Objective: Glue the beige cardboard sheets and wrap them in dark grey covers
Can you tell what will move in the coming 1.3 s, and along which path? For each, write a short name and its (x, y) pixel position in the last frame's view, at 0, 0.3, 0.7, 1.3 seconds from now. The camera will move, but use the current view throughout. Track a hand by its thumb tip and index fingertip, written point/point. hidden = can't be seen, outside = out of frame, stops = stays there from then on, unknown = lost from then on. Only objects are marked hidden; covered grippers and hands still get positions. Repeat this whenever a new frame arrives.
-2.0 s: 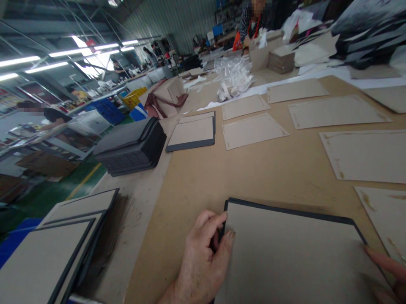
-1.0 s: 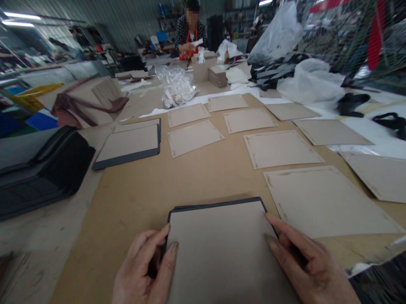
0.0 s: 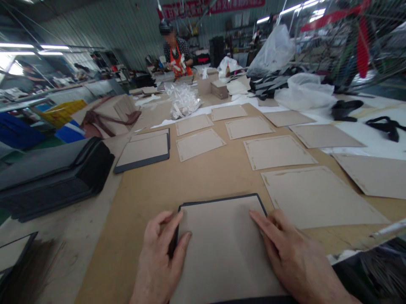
beige cardboard sheet with dark grey cover: (223, 249) (230, 248) (234, 245) (236, 251)
left hand: (184, 233)/(184, 216) (224, 254)/(209, 220) (225, 252)/(212, 227) (223, 254)/(208, 227)
right hand: (265, 231)/(250, 213) (265, 231)/(245, 215) (267, 212)/(260, 202) (258, 197)/(257, 191)

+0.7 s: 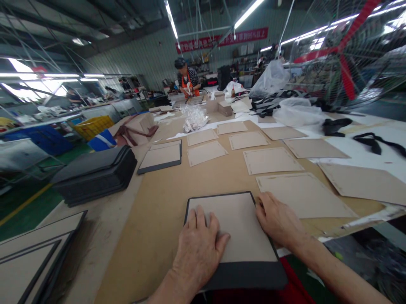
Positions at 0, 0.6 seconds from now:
right hand: (257, 205)/(253, 199) (247, 189)/(248, 186)

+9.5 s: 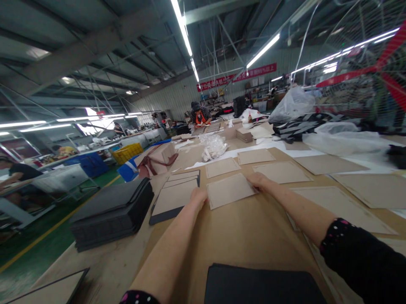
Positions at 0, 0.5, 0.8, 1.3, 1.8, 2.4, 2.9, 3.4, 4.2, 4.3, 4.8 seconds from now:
beige cardboard sheet: (228, 187) (228, 186) (208, 182) (217, 194) (234, 228) (260, 300) outside outside outside outside outside

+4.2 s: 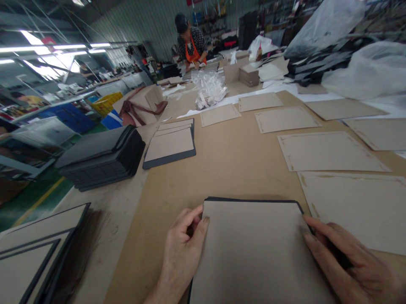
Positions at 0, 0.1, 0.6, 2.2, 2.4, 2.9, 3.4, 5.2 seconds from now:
beige cardboard sheet: (257, 255) (256, 253) (253, 243) (253, 246) (252, 253) (257, 255) (259, 250) (176, 174)
dark grey cover: (251, 200) (251, 200) (251, 200) (251, 200) (251, 200) (251, 200) (251, 200) (177, 212)
left hand: (206, 218)/(208, 208) (206, 218)/(208, 208) (208, 219)/(207, 209) (208, 218)/(202, 210) (208, 218)/(203, 212) (254, 287)/(237, 229) (246, 283)/(233, 231) (144, 187)/(148, 186)

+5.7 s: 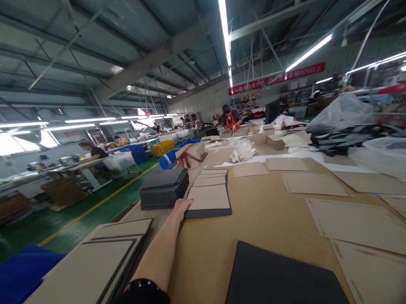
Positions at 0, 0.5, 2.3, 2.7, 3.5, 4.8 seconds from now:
beige cardboard sheet: (250, 170) (250, 170) (252, 171) (247, 167) (251, 229) outside
left hand: (193, 198)/(190, 198) (242, 211)/(241, 203) (241, 179)/(238, 177) (245, 166)/(244, 176) (210, 222)/(200, 236) (244, 276)/(241, 277)

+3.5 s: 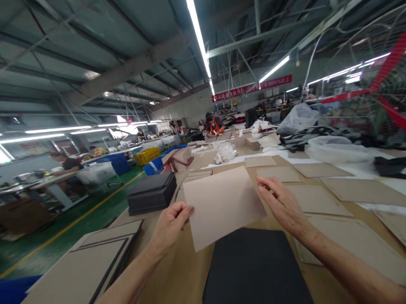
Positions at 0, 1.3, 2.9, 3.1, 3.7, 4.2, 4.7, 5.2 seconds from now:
beige cardboard sheet: (223, 205) (259, 262) (248, 223) (247, 225) (246, 234) (247, 232) (251, 253) (257, 258)
left hand: (193, 204)/(186, 217) (222, 245)/(221, 248) unknown
right hand: (260, 187)/(253, 181) (305, 266)/(303, 257) (291, 257)/(284, 240) (291, 259)/(285, 242) unknown

